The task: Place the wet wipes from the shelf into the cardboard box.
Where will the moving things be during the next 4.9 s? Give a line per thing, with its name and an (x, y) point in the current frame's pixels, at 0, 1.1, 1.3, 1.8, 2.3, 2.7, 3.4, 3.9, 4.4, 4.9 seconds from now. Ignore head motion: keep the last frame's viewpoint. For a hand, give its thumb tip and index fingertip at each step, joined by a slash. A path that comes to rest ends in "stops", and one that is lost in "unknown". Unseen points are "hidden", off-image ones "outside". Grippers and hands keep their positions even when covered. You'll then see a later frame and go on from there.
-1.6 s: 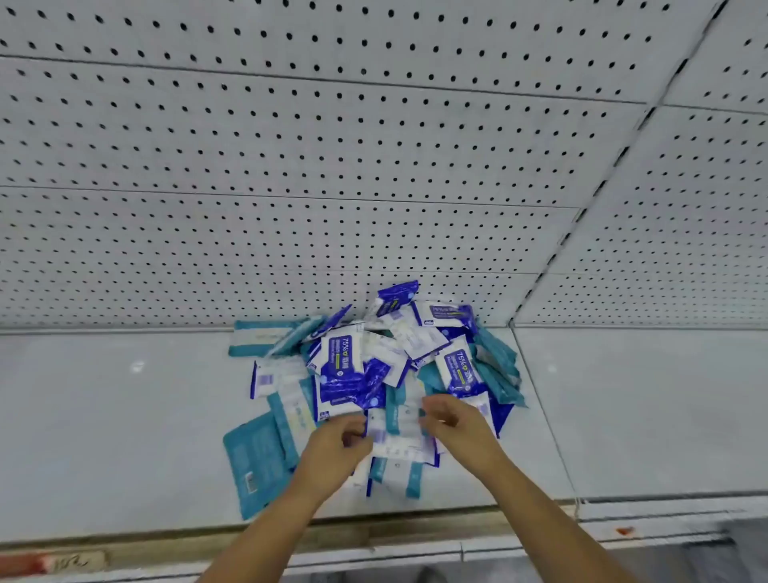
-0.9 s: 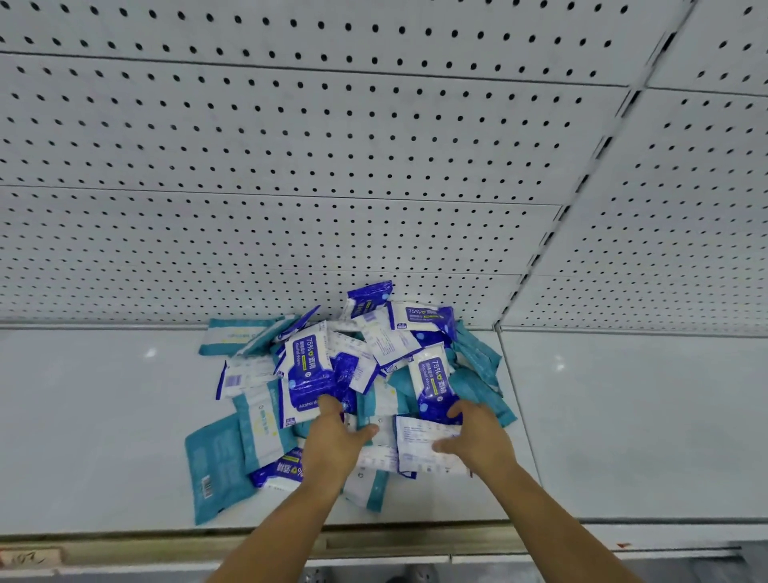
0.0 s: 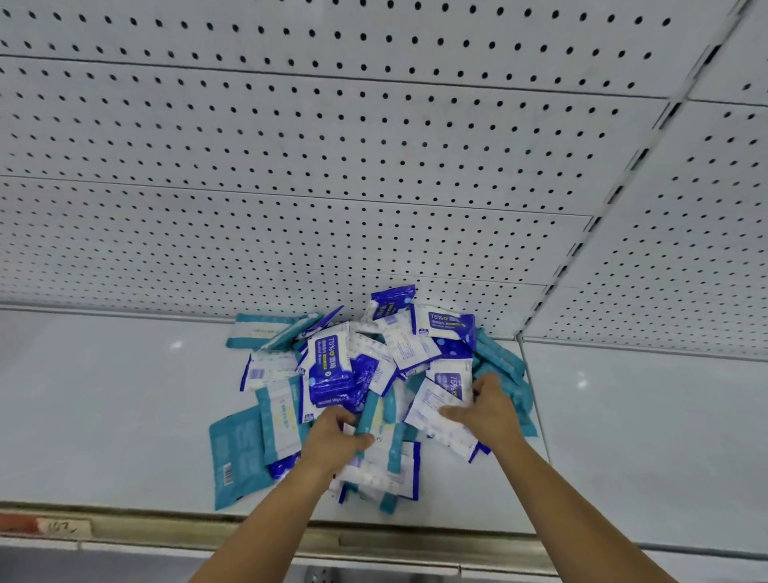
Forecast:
teal and white wipe packs bunch: (384, 445) (385, 477) (432, 504) outside outside outside outside outside outside outside
white blue-edged wipe packs bunch: (444, 417) (506, 461) (573, 547) outside hidden hidden outside outside outside hidden
left hand: (372, 438)/(355, 425) (375, 486)/(383, 462) (423, 521)/(430, 493) outside outside outside outside outside outside outside
right hand: (439, 410)/(470, 392) (500, 446)/(504, 426) (574, 529)/(576, 510) outside unknown

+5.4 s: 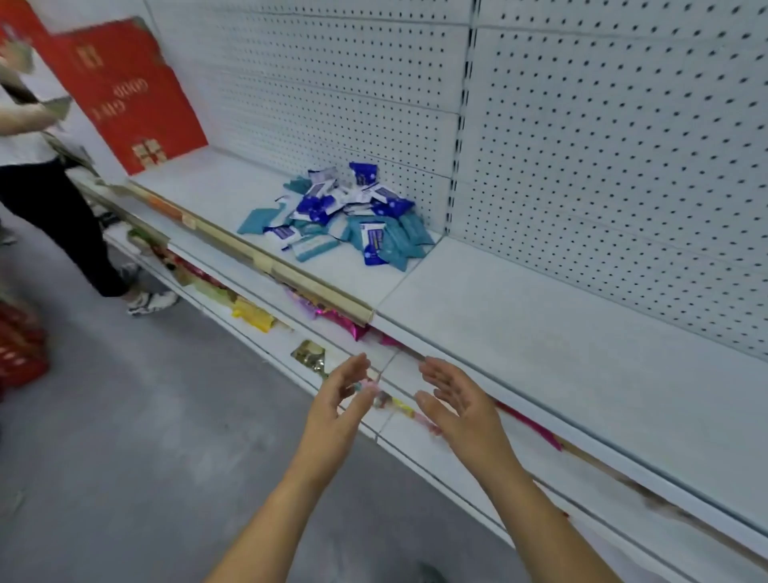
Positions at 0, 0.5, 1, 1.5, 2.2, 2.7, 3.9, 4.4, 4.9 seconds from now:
blue and white wipe packs bunch: (314, 204) (314, 204) (314, 204) (314, 204) (320, 203) (319, 209) (374, 254) (478, 521) outside
blue and white wipe packs bunch: (390, 200) (390, 200) (390, 200) (390, 200) (374, 198) (357, 192) (399, 300) outside outside
left hand: (374, 383)/(367, 356) (288, 277)/(292, 261) (301, 227)/(303, 216) (299, 182)/(301, 182) (314, 200)/(314, 186) (313, 203)/(329, 185) (360, 249)/(372, 244) (458, 518)/(489, 512) outside
right hand: (415, 394)/(421, 361) (327, 279)/(336, 261) (350, 233)/(360, 222) (371, 181)/(375, 181) (366, 184)/(373, 192) (348, 185)/(360, 185) (382, 292)/(399, 292) outside outside

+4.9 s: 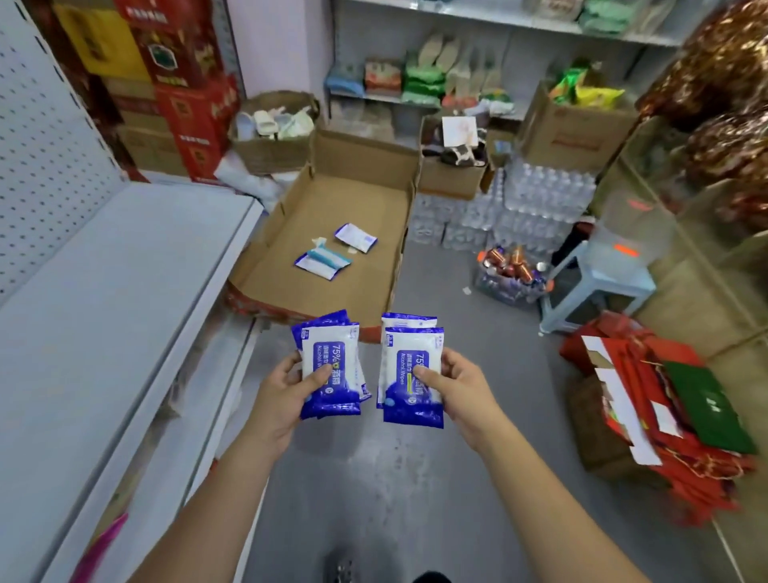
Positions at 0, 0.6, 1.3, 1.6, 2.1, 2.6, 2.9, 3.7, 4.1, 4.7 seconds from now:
blue and white wipe packs bunch: (330, 365) (335, 235) (327, 223) (332, 235) (331, 243) stops
blue and white wipe packs bunch: (412, 370) (396, 238) (368, 215) (357, 230) (375, 228) stops
left hand: (332, 369)/(318, 352) (338, 225)/(327, 220) (329, 207)/(324, 215) (333, 223)/(330, 225) (312, 210)/(303, 216) (282, 307)/(259, 307) (240, 544)/(184, 569) unknown
right hand: (414, 371)/(419, 357) (396, 222)/(401, 224) (366, 199)/(369, 200) (358, 218)/(358, 216) (345, 203)/(343, 197) (299, 292)/(280, 281) (248, 459)/(215, 458) unknown

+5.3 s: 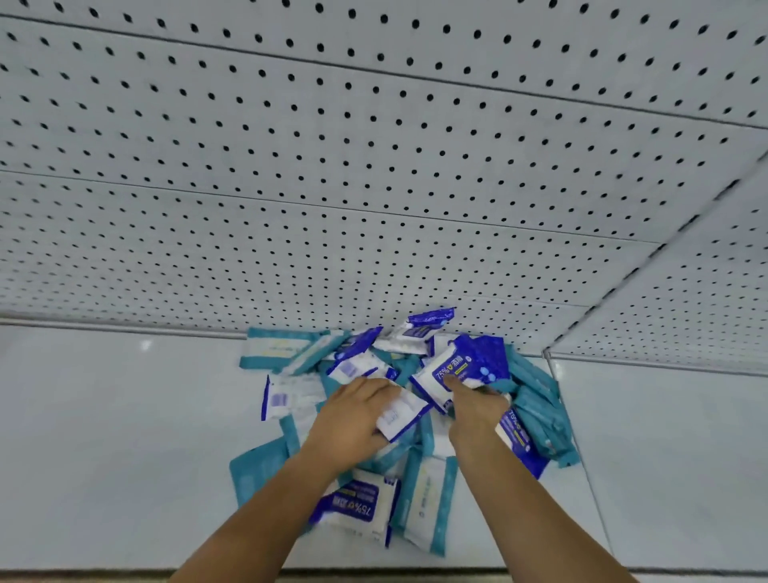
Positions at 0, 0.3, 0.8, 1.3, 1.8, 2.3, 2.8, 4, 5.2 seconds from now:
white and blue wipe packs bunch: (397, 411) (390, 416) (528, 470) outside outside outside outside outside hidden
blue and white wipe packs bunch: (454, 371) (478, 372) (667, 519) outside outside outside outside outside hidden
left hand: (391, 428)/(399, 385) (370, 431)/(386, 386) (537, 459)/(542, 445) outside outside outside outside outside outside
right hand: (441, 372)/(469, 385) (465, 382)/(474, 390) (674, 552)/(667, 532) outside outside outside outside outside outside

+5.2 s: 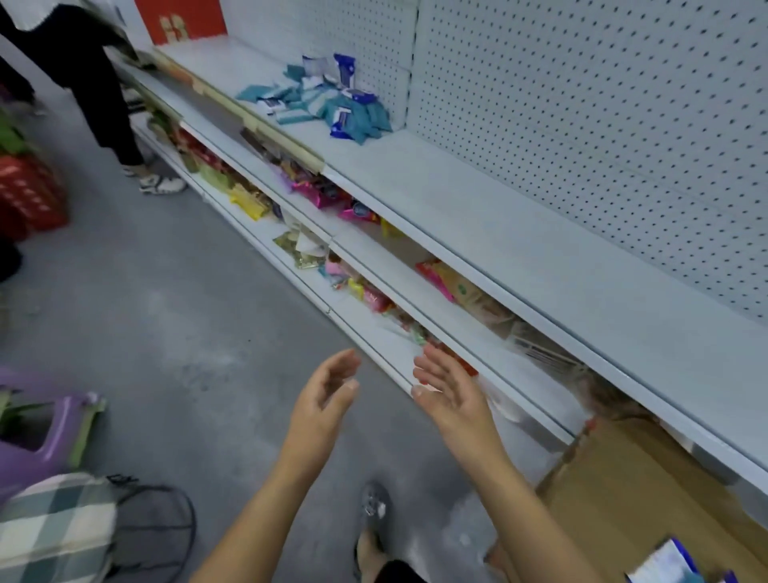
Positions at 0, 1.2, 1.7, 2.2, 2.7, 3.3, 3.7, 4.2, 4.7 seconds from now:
teal wipe packs bunch: (254, 93) (254, 93) (254, 93) (259, 89) (262, 72) (262, 81) (260, 78) (275, 68) (247, 116)
teal white-striped wipe packs bunch: (295, 115) (295, 115) (295, 115) (291, 117) (287, 103) (268, 100) (264, 106) (276, 92) (225, 142)
left hand: (359, 382)/(358, 355) (237, 73)/(244, 73) (261, 58)/(267, 55) (262, 90)/(254, 85) (261, 71)/(264, 71) (269, 78)/(271, 80) (263, 74)/(266, 75) (275, 64)/(284, 66) (247, 112)/(260, 121)
right hand: (414, 387)/(424, 350) (264, 82)/(273, 71) (287, 73)/(295, 66) (291, 100)/(309, 114) (285, 96)/(291, 93) (269, 88)/(276, 91) (264, 95)/(281, 96) (275, 79)/(284, 86) (219, 128)/(231, 133)

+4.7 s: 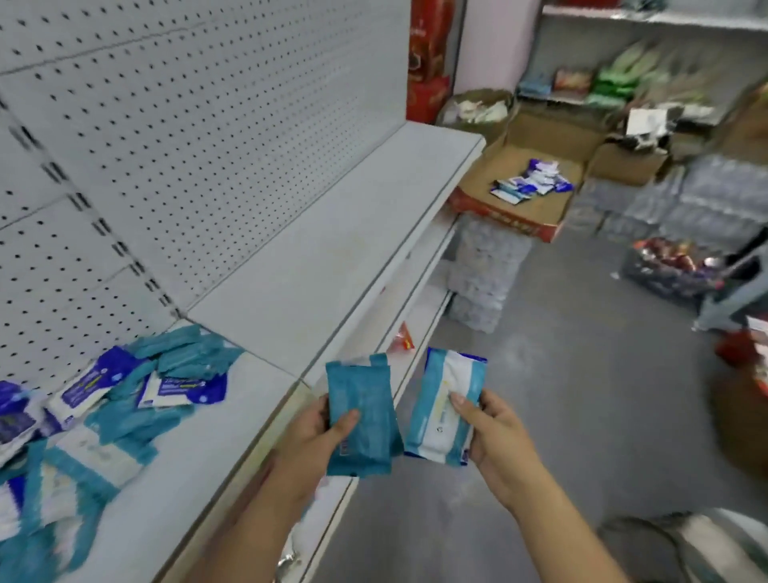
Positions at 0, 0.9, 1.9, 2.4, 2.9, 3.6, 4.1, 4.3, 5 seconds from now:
teal wipe packs bunch: (361, 416) (582, 280) (641, 155) (610, 140) (553, 161) (528, 178) (528, 178) (528, 178) hidden
teal white-striped wipe packs bunch: (446, 406) (643, 302) (689, 163) (657, 135) (582, 142) (527, 158) (532, 157) (532, 157) hidden
left hand: (357, 416)/(359, 398) (586, 271)/(584, 263) (657, 139)/(640, 146) (618, 130)/(609, 129) (557, 153)/(552, 154) (536, 163)/(532, 163) (576, 153)/(564, 154) (602, 165)/(588, 169) (554, 231)/(527, 252)
right hand: (449, 401)/(443, 388) (655, 293)/(651, 291) (696, 155)/(693, 154) (663, 127)/(659, 130) (583, 133)/(581, 139) (536, 154)/(529, 153) (570, 146)/(558, 139) (588, 160)/(574, 159) (524, 227)/(501, 228)

